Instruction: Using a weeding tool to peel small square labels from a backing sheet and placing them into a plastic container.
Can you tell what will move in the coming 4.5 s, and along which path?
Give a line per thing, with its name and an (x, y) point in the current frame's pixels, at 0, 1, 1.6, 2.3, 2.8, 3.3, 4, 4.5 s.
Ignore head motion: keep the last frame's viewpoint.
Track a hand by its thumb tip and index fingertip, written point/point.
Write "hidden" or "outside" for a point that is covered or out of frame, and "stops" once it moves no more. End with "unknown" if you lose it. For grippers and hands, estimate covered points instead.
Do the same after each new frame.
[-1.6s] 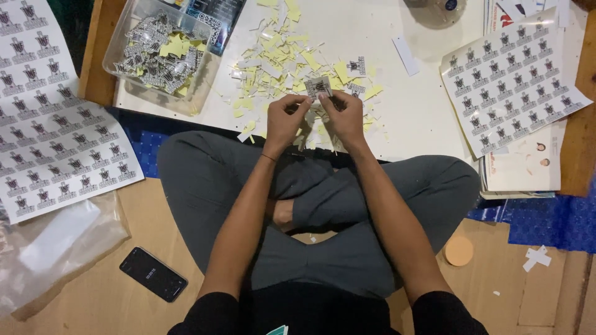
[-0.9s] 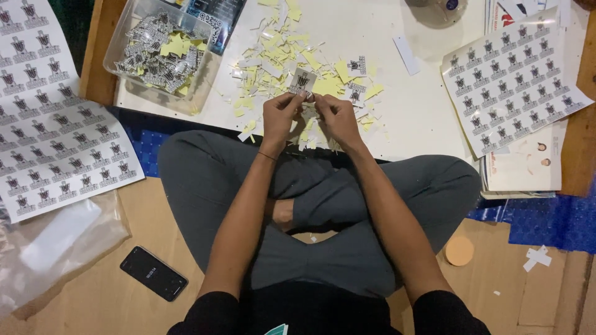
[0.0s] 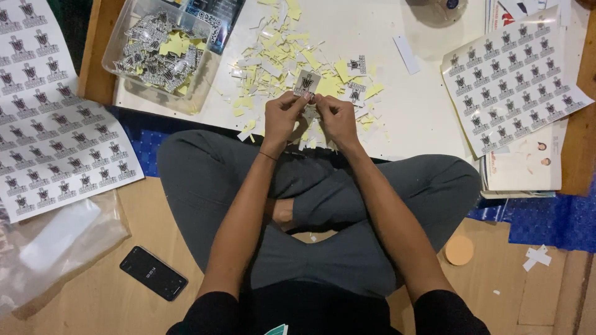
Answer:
right hand: (315, 92)/(320, 123) (316, 95)/(324, 123) (316, 96)/(315, 120) (314, 95)/(316, 120) (315, 94)/(319, 120) (315, 93)/(322, 120) (317, 96)/(311, 110) (315, 98)/(313, 101)

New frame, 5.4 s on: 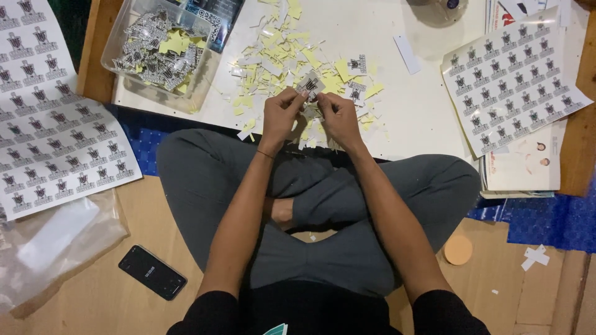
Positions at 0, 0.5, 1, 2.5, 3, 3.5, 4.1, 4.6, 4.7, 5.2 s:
left hand: (304, 93)/(304, 109) (304, 93)/(305, 108) (308, 97)/(305, 86) (308, 95)/(305, 95) (308, 95)/(304, 93) (310, 95)/(306, 96) (309, 96)/(310, 102) (302, 91)/(305, 100) (300, 94)/(303, 102) (304, 93)/(306, 97)
right hand: (318, 92)/(324, 121) (318, 91)/(318, 118) (315, 100)/(316, 105) (319, 100)/(318, 121) (317, 98)/(318, 121) (325, 91)/(313, 100) (319, 100)/(317, 94) (325, 101)/(324, 94) (328, 94)/(322, 92) (316, 95)/(314, 119)

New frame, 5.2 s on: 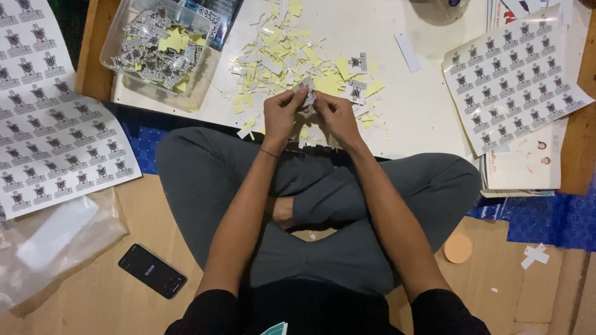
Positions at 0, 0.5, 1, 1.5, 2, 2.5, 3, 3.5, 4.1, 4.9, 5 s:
small square printed label: (307, 94) (308, 93) (308, 92) (305, 91) (304, 97) (308, 99) (310, 100) (313, 105) (308, 94) (302, 86) (304, 86)
black tweezer-like weeding tool: hidden hidden hidden hidden hidden hidden hidden hidden (334, 102) (358, 92) (352, 95)
left hand: (304, 90)/(306, 94) (305, 89)/(304, 108) (306, 90)/(306, 108) (306, 94)/(305, 84) (300, 90)/(297, 84) (304, 91)/(302, 87) (306, 95)/(305, 92) (314, 97)/(311, 95) (311, 99)/(301, 88) (308, 97)/(305, 85) (309, 98)/(305, 86)
right hand: (315, 92)/(313, 116) (316, 92)/(317, 118) (316, 93)/(317, 120) (315, 95)/(319, 120) (316, 96)/(313, 117) (316, 96)/(315, 119) (316, 97)/(316, 121) (322, 96)/(312, 94) (318, 98)/(316, 93) (349, 86)/(350, 77) (343, 91)/(344, 80)

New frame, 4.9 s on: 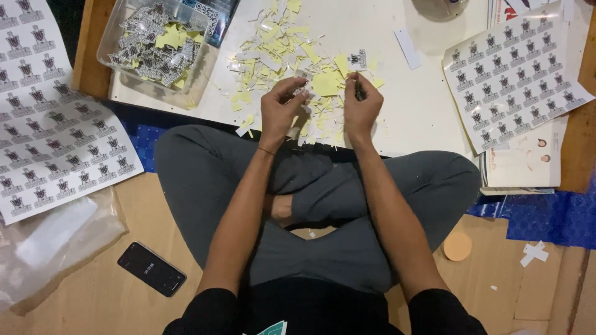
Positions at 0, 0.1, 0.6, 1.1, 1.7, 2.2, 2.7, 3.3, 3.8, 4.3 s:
small square printed label: (302, 82) (303, 83) (314, 91) (310, 87) (306, 86) (307, 86) (307, 86) (304, 85) (312, 85) (304, 80)
black tweezer-like weeding tool: (359, 88) (352, 91) (336, 91) (331, 96) hidden hidden hidden hidden (329, 94) hidden
left hand: (307, 93)/(304, 81) (309, 95)/(305, 82) (307, 99)/(315, 88) (307, 94)/(307, 84) (305, 90)/(302, 78) (306, 91)/(304, 79) (306, 91)/(304, 80) (301, 90)/(302, 84) (308, 93)/(304, 89) (301, 88)/(302, 90)
right hand: (349, 83)/(351, 73) (343, 87)/(344, 76) (326, 88)/(323, 101) (322, 85)/(319, 108) (314, 92)/(310, 115) (315, 90)/(311, 114) (316, 90)/(311, 113) (314, 92)/(309, 96) (317, 94)/(315, 101) (316, 93)/(318, 115)

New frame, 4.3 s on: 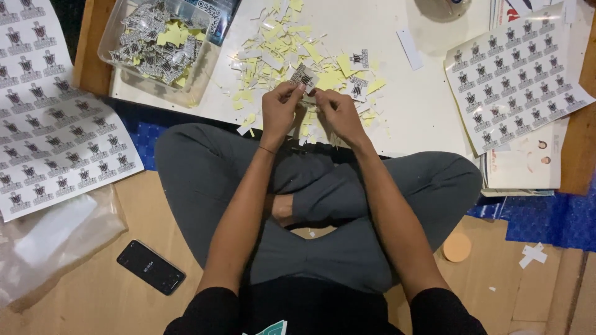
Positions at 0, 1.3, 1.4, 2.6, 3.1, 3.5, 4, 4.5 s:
right hand: (317, 92)/(318, 113) (317, 95)/(314, 109) (316, 93)/(316, 101) (316, 90)/(320, 118) (316, 91)/(320, 118) (317, 92)/(318, 94) (320, 89)/(315, 94) (316, 92)/(316, 114)

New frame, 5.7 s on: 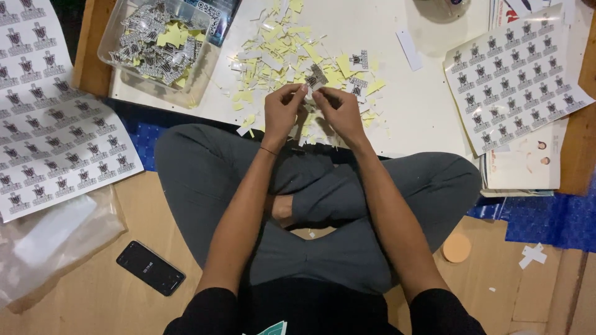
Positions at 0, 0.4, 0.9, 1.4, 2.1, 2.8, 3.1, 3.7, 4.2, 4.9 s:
small square printed label: (315, 79) (328, 85) (341, 78) (315, 90) (308, 86) (304, 84) stops
left hand: (305, 87)/(307, 86) (318, 96)/(317, 95) (323, 103)/(321, 101) (310, 90)/(314, 90) (310, 91)/(310, 93) (307, 89)/(306, 92) stops
right hand: (315, 92)/(312, 96) (320, 85)/(319, 98) (332, 81)/(337, 100) (308, 99)/(317, 108) (324, 83)/(319, 94) (316, 95)/(312, 112) (321, 96)/(309, 103) (316, 94)/(318, 118) (317, 96)/(319, 119) (316, 95)/(313, 117)

